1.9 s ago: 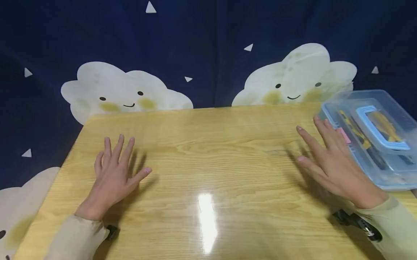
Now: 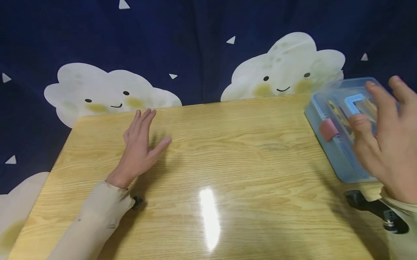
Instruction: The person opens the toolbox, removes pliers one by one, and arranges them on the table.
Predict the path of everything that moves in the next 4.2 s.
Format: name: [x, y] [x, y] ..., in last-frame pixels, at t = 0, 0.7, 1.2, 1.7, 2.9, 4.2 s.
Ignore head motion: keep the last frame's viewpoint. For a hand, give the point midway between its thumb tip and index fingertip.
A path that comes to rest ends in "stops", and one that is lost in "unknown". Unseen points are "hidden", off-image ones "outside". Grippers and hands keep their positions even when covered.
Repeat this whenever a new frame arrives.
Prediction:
left hand: [165, 124] [184, 115] [192, 117] [207, 114] [248, 118] [309, 122]
right hand: [367, 97] [380, 91] [377, 91] [377, 96] [393, 97] [385, 103]

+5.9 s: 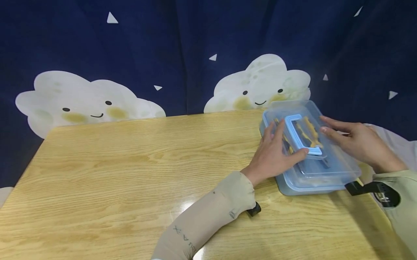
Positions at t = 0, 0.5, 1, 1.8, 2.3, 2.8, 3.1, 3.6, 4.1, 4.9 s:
blue plastic toolbox with clear lid: [306, 147] [298, 147] [287, 147] [264, 147] [253, 148] [240, 148] [231, 149] [214, 148] [206, 148] [206, 149]
left hand: [295, 132] [287, 134] [273, 133] [248, 135] [235, 136] [221, 137] [210, 138] [194, 139] [184, 138] [172, 113]
right hand: [324, 121] [317, 122] [302, 122] [278, 122] [267, 122] [254, 124] [244, 126] [228, 125] [218, 123] [230, 144]

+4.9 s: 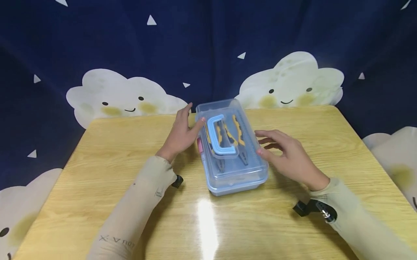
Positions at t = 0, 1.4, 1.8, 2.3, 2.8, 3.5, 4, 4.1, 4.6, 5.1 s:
blue plastic toolbox with clear lid: [230, 146] [222, 143] [219, 144] [217, 143] [222, 143] [222, 144] [221, 141] [221, 142] [218, 146] [219, 148]
left hand: [200, 110] [187, 117] [178, 123] [175, 135] [169, 140] [181, 127] [178, 128] [178, 127] [177, 130] [177, 134]
right hand: [257, 141] [265, 146] [264, 138] [264, 125] [262, 117] [264, 127] [259, 122] [260, 122] [257, 128] [257, 131]

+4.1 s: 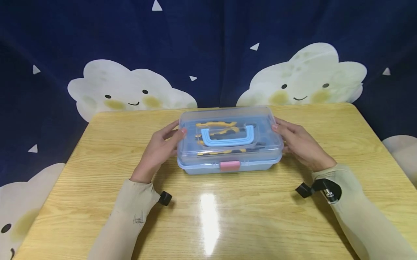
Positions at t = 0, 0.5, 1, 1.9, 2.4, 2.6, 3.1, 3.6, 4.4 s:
blue plastic toolbox with clear lid: [229, 141] [226, 145] [227, 148] [226, 148] [226, 148] [227, 148] [226, 151] stops
left hand: [185, 125] [183, 127] [183, 131] stops
right hand: [272, 121] [269, 127] [270, 130] [269, 131] [269, 131] [270, 130] [269, 134] stops

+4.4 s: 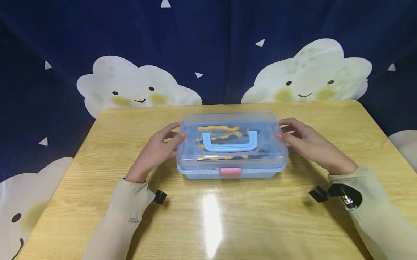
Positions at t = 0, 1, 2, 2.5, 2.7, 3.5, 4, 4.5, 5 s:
right hand: [277, 129] [273, 139] [235, 185] [229, 197] [229, 196] [226, 188] [238, 179] [242, 178] [240, 175]

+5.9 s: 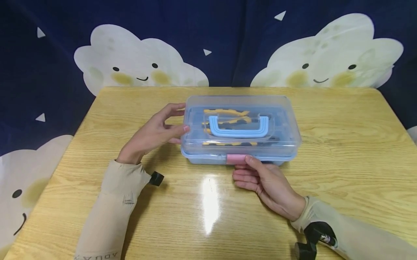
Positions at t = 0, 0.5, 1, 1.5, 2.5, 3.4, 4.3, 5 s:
right hand: [242, 161] [243, 162] [241, 165] [241, 165] [240, 168] [236, 167] [236, 170] [236, 171]

